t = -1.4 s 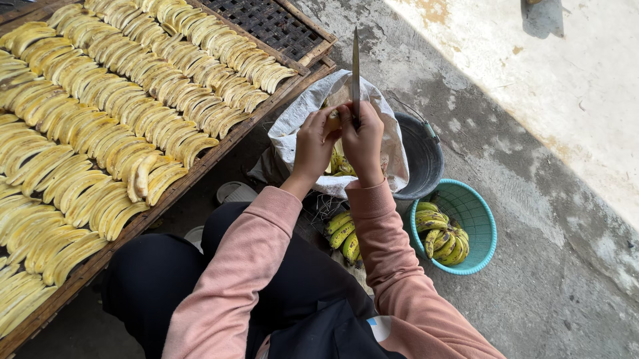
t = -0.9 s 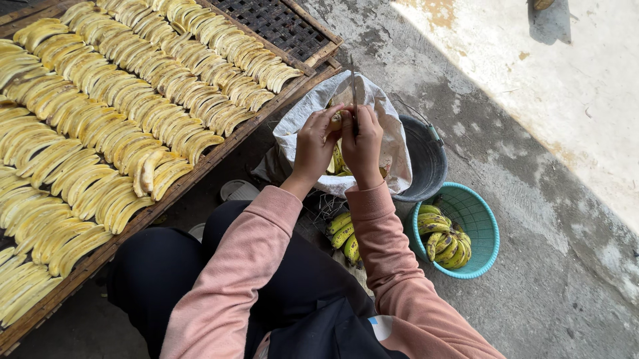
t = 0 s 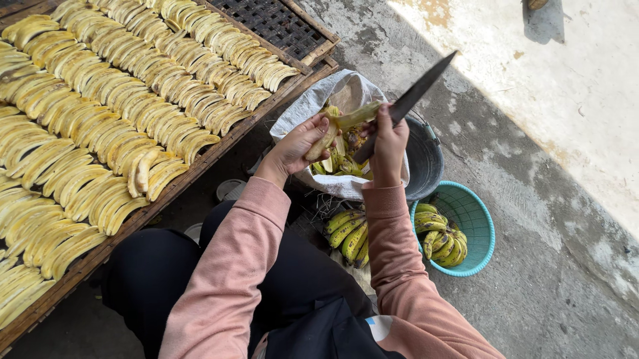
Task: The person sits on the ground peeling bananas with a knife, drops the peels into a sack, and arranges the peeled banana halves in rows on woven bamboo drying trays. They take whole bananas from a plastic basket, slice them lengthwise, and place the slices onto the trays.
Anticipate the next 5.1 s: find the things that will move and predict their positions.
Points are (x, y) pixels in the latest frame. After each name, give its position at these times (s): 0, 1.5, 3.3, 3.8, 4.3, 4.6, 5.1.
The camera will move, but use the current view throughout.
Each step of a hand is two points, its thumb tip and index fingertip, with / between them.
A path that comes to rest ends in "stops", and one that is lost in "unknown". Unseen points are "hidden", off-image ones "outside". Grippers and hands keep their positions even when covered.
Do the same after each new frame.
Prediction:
kitchen knife: (407, 102) (292, 149) hidden (390, 238) (412, 236) (457, 220) (421, 159)
small banana: (323, 138) (286, 132) (116, 181) stops
small banana: hidden hidden (384, 252) (384, 252) (397, 269) (415, 233) (347, 127)
bunch of green-yellow bananas: (348, 236) (348, 236) (348, 236) (360, 247) (353, 251) (353, 245) (348, 235)
left hand: (325, 119)/(338, 114) (270, 108)/(285, 109) (194, 114)/(173, 92) (391, 231)/(395, 223) (364, 236)/(366, 238) (371, 229)/(373, 223) (354, 121)/(357, 116)
right hand: (385, 108)/(377, 109) (304, 166)/(301, 141) (408, 250)/(411, 244) (375, 244)/(377, 232) (397, 262)/(394, 245) (420, 231)/(430, 218) (389, 171)/(399, 152)

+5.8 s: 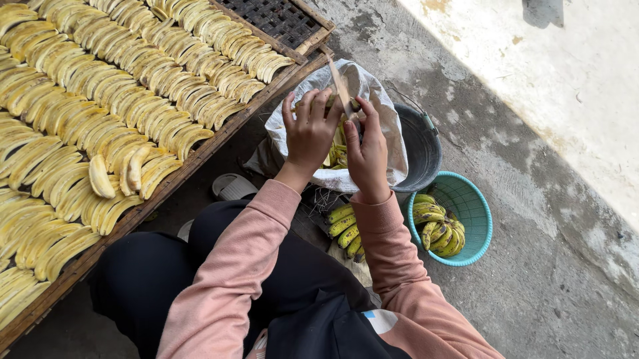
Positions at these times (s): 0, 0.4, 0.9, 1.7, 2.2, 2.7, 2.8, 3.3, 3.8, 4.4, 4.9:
kitchen knife: (342, 95) (369, 100) (364, 104) (334, 93) (415, 82) (289, 139) (287, 138) (293, 141) (279, 112) (308, 96) (411, 229)
small banana: (337, 103) (336, 106) (294, 94) (321, 119) (300, 124) (275, 113) (274, 112) (279, 119) (288, 127) (134, 168) (112, 186)
left hand: (336, 110)/(339, 97) (338, 109)/(341, 91) (297, 90)/(302, 76) (315, 108)/(328, 121) (304, 102)/(308, 94) (254, 95)/(271, 91) (252, 94)/(268, 90) (255, 93)/(271, 92) (275, 103)/(286, 98) (156, 135)/(148, 127) (191, 118)/(169, 99)
right hand: (349, 123)/(360, 100) (382, 103)/(362, 112) (361, 114)/(367, 116) (329, 112)/(328, 111) (389, 84)/(382, 83) (306, 158)/(301, 129) (304, 158)/(297, 130) (300, 153)/(296, 125) (298, 138)/(292, 110) (322, 123)/(328, 79) (397, 225)/(405, 214)

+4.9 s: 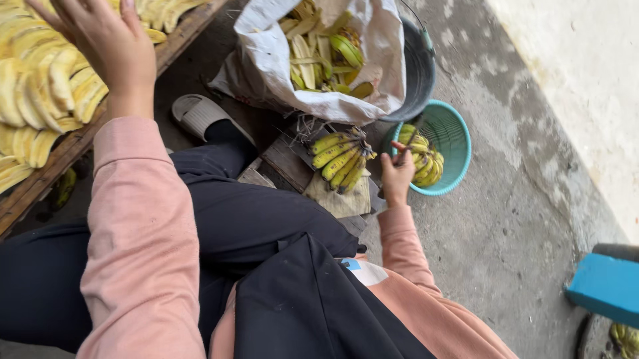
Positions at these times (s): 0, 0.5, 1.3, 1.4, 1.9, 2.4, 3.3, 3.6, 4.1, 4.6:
kitchen knife: (397, 158) (345, 175) (373, 148) (392, 157) (393, 126) (369, 159) (452, 122) (388, 46) outside outside
small banana: hidden hidden hidden hidden hidden (352, 164) (405, 105) (330, 11) (338, 4) outside
bunch of green-yellow bananas: (339, 160) (339, 160) (347, 158) (353, 152) (347, 156) (360, 161) (343, 157) stops
left hand: (128, 2)/outside (258, 28)/(258, 1) (355, 147)/(371, 127) (343, 143)/(352, 137) (335, 130)/(341, 125) (342, 153)/(352, 139) (378, 105)/(382, 119) (337, 22)/(331, 3) (329, 14)/outside (333, 13)/outside
right hand: (383, 154)/(392, 142) (357, 174)/(350, 163) (362, 162)/(359, 159) (376, 162)/(373, 159) (371, 132)/(374, 124) (344, 165)/(351, 157) (402, 117)/(423, 114) (359, 66)/(376, 34) (345, 30)/outside (354, 12)/outside

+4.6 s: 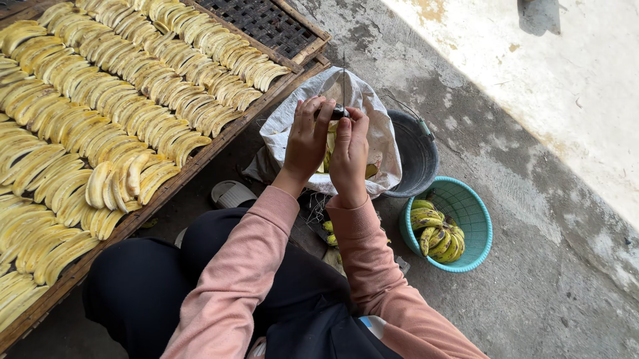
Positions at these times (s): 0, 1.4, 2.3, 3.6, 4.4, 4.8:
kitchen knife: (343, 100) (348, 130) (341, 111) (359, 89) (398, 79) (297, 138)
small banana: (332, 114) (263, 88) (308, 108) (324, 121) (295, 115) (278, 113)
left hand: (333, 122)/(331, 101) (261, 85)/(247, 70) (312, 107)/(314, 99) (318, 113)/(326, 106) (290, 98)/(299, 96) (256, 90)/(271, 87)
right hand: (347, 122)/(345, 112) (358, 121)/(349, 123) (333, 117)/(331, 114) (337, 107)/(333, 110) (375, 80)/(370, 82) (307, 151)/(300, 126)

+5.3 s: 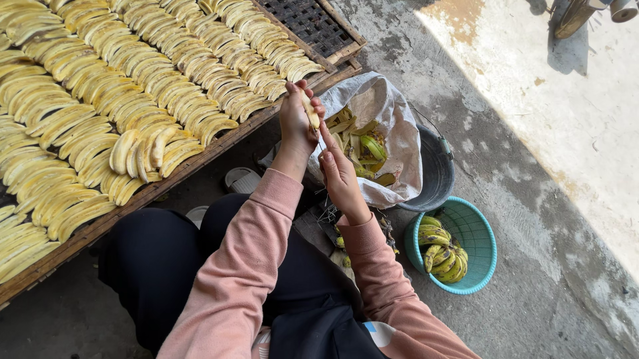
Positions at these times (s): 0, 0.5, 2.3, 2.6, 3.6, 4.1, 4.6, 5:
kitchen knife: (321, 142) (317, 133) hidden hidden (434, 249) (419, 166) (381, 113) (382, 106)
small banana: (310, 111) (313, 114) hidden hidden (130, 148) stops
small banana: hidden hidden hidden hidden (426, 265) (391, 148) (376, 110) (377, 112)
left hand: (286, 84)/(302, 82) (296, 87)/(308, 91) (204, 145)/(194, 128) unknown
right hand: (324, 151)/(323, 124) (324, 148)/(325, 120) (406, 262)/(404, 263) (381, 251)/(384, 247) (421, 262)/(433, 254) (387, 169)/(413, 157) (382, 139)/(403, 109) (381, 130)/(398, 108)

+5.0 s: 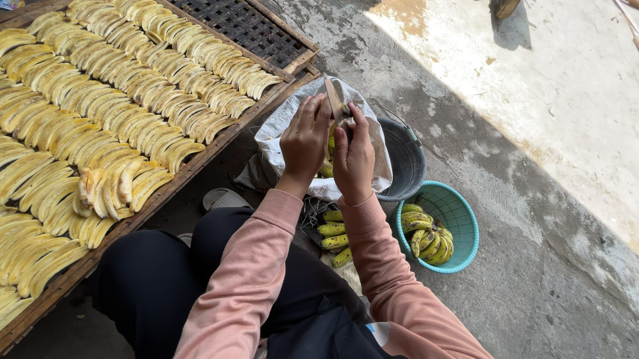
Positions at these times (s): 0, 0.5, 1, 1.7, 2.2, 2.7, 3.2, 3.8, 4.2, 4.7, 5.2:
kitchen knife: (336, 105) (355, 125) (339, 104) (360, 96) (344, 104) (389, 93) (308, 144) (289, 155) (284, 153) (278, 142) (261, 133)
small banana: (334, 112) (310, 97) (301, 106) (323, 119) (317, 126) (310, 135) (285, 130) (274, 126) (272, 126) (276, 129) (269, 137)
left hand: (330, 116)/(328, 97) (319, 104)/(312, 82) (298, 103)/(291, 92) (316, 113)/(326, 104) (310, 117)/(300, 126) (319, 137)/(317, 111) (262, 107)/(274, 105) (248, 103)/(268, 102) (243, 100)/(261, 100) (249, 103)/(264, 105) (245, 109)/(259, 108)
right hand: (340, 128)/(352, 105) (366, 113)/(349, 121) (323, 124)/(327, 109) (349, 100)/(338, 97) (327, 115)/(328, 117) (371, 89)/(366, 93) (320, 156)/(315, 131) (299, 171)/(291, 144) (293, 170)/(290, 141) (287, 157)/(286, 128) (270, 145)/(265, 116)

